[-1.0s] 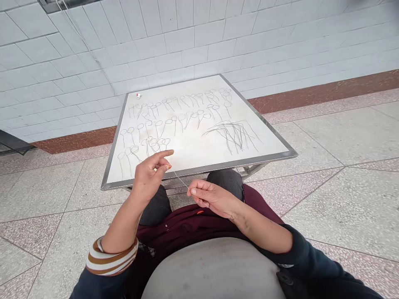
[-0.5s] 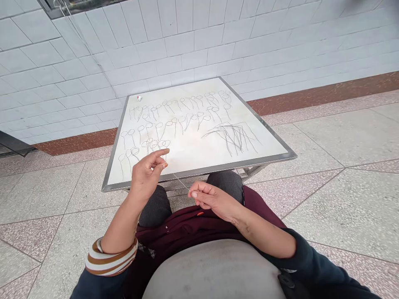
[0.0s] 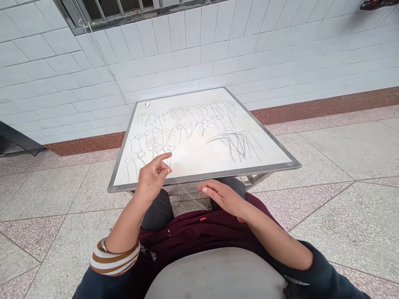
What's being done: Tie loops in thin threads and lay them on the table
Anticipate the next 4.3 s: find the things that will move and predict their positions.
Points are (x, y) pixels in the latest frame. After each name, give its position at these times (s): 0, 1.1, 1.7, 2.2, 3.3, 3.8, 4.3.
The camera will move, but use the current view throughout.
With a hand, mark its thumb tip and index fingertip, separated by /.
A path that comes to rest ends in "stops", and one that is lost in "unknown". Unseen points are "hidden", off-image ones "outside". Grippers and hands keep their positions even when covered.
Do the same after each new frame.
thin thread with a loop: (182, 188) (185, 182) (220, 188) (206, 197) (190, 151) (182, 160) (186, 159)
left hand: (170, 170)/(172, 156) (182, 182)/(184, 169) (159, 182)/(156, 168) (188, 187)/(187, 173) (187, 192)/(190, 187) (185, 195)/(189, 191) (183, 197)/(188, 192)
right hand: (200, 190)/(197, 193) (189, 179)/(183, 181) (209, 169)/(205, 170) (195, 184)/(190, 188) (193, 149)/(190, 149) (180, 158)/(180, 159) (186, 161)/(186, 160)

